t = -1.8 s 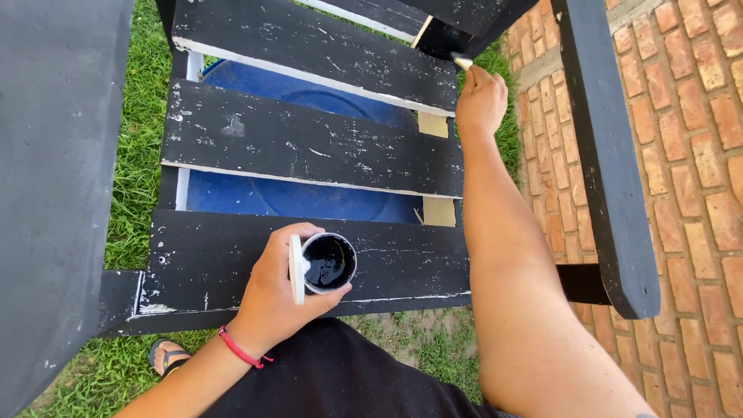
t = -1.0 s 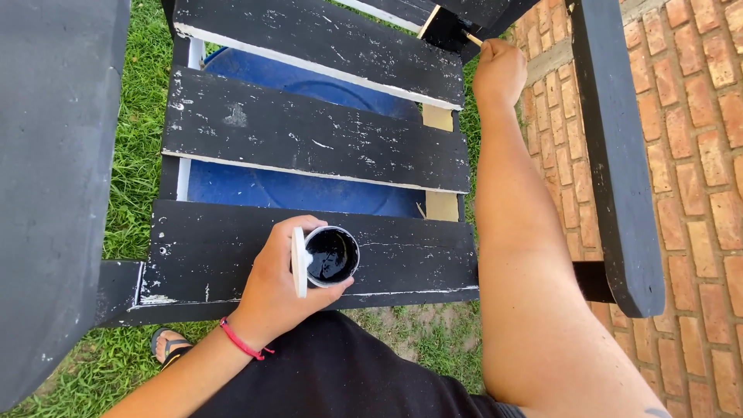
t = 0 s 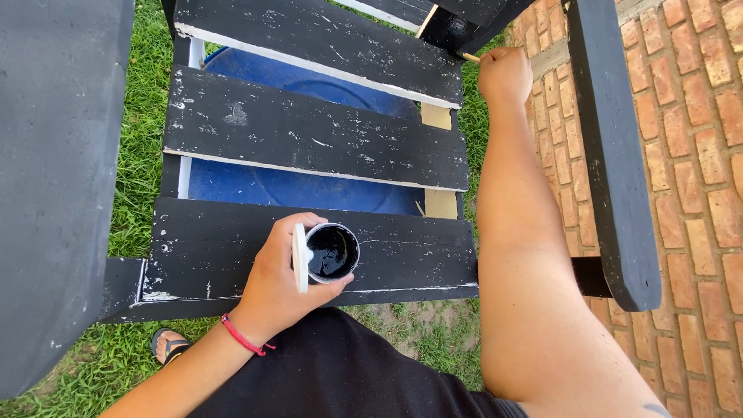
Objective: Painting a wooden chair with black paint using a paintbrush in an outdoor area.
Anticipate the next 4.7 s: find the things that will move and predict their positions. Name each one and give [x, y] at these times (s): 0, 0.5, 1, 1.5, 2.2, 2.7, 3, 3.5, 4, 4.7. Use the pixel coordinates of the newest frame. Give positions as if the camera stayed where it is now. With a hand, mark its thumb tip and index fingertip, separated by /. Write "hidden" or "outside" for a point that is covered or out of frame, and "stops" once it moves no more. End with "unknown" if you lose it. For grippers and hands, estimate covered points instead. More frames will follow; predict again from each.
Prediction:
wooden-handled paintbrush: [467, 56] [462, 48] [461, 40] [450, 59] [459, 38] [445, 38] [457, 45] [508, 181] [568, 316] [514, 300]
small black paint jar with white flip lid: [330, 252] [332, 252] [330, 251] [329, 252] [330, 250] [330, 249] [337, 246] [372, 256] [426, 148] [425, 152]
left hand: [347, 281]/[318, 224] [348, 279]/[320, 222] [347, 280]/[319, 222] [346, 280]/[318, 222] [346, 278]/[318, 222] [346, 279]/[317, 221] [349, 276]/[321, 219] [379, 288]/[364, 237] [444, 184]/[430, 150] [497, 332]/[518, 325]
right hand: [489, 58]/[478, 73] [482, 59]/[472, 76] [479, 51]/[468, 66] [467, 66]/[458, 81] [479, 41]/[477, 63] [466, 36]/[461, 54] [478, 50]/[488, 77] [517, 237]/[510, 239] [554, 383]/[552, 377] [487, 385]/[483, 342]

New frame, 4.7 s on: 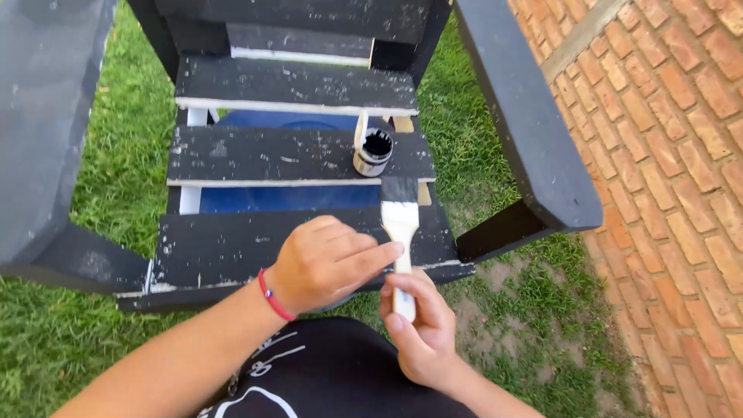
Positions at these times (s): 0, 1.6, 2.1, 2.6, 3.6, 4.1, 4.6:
wooden-handled paintbrush: [401, 232] hidden hidden outside hidden hidden hidden
right hand: [395, 317]/[392, 282] [578, 151]/[581, 151] [581, 149]/[588, 147] [598, 147]/[594, 147] [606, 154]/[597, 147] [598, 141]/[593, 142] [588, 136]/[585, 139]

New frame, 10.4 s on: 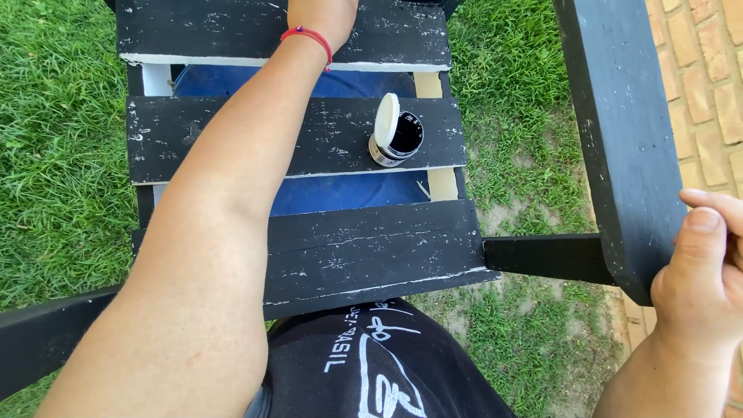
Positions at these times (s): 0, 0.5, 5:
right hand: [708, 213]/[691, 195] [716, 209]/[695, 192] [696, 224]/[672, 199]

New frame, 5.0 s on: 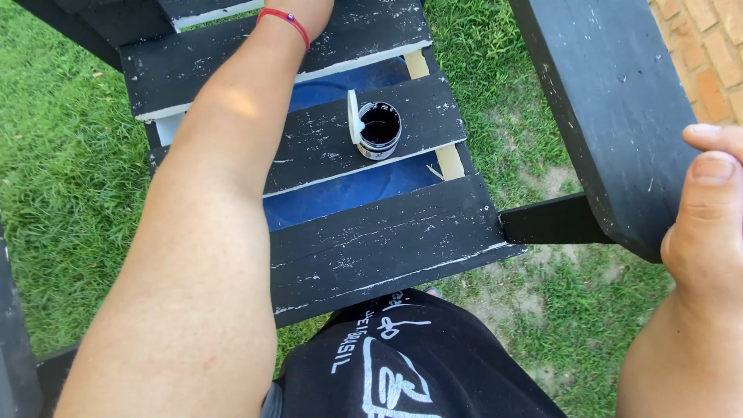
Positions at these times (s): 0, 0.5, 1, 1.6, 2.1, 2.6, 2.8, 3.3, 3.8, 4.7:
wooden-handled paintbrush: hidden hidden outside outside outside outside outside outside [347, 45] [454, 262]
right hand: [718, 160]/[694, 134] [694, 170]/[677, 136] [684, 176]/[669, 140] [673, 177]/[660, 144] [672, 174]/[657, 144] [671, 178]/[659, 143] [672, 181]/[658, 146] [666, 184]/[651, 150] [718, 222]/[695, 181] [500, 304]/[489, 263]

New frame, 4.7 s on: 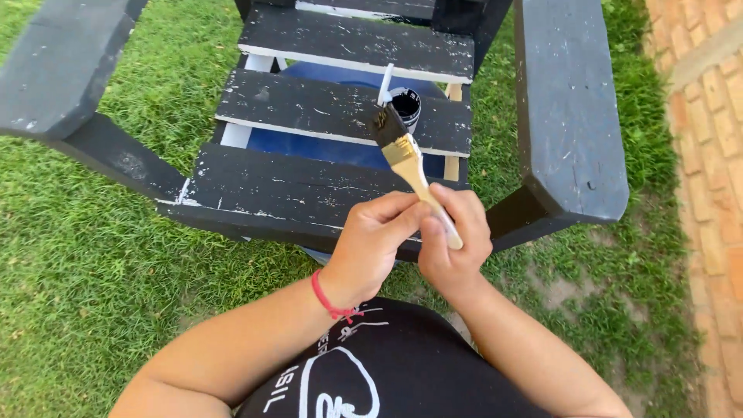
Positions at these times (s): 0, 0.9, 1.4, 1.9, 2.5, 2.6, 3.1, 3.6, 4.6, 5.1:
wooden-handled paintbrush: [410, 168] [431, 64] outside outside outside outside outside [310, 3] [315, 3] [320, 4]
small black paint jar with white flip lid: [402, 110] [381, 89] [301, 47] [302, 46] [301, 45] stops
left hand: [428, 205]/[439, 202] [393, 111]/[374, 84] [323, 65]/[297, 41] [322, 64]/[296, 40] [322, 64]/[296, 39] [320, 63]/[294, 39] [321, 62]/[291, 39] [324, 64]/[292, 41] [318, 66]/[295, 42] [318, 67]/[297, 44]
right hand: [432, 218]/[437, 188] [446, 70]/[453, 67] outside outside [306, 0]/outside [306, 0]/outside outside [310, 2]/[312, 3] [318, 5]/[317, 2] [322, 5]/[323, 5]

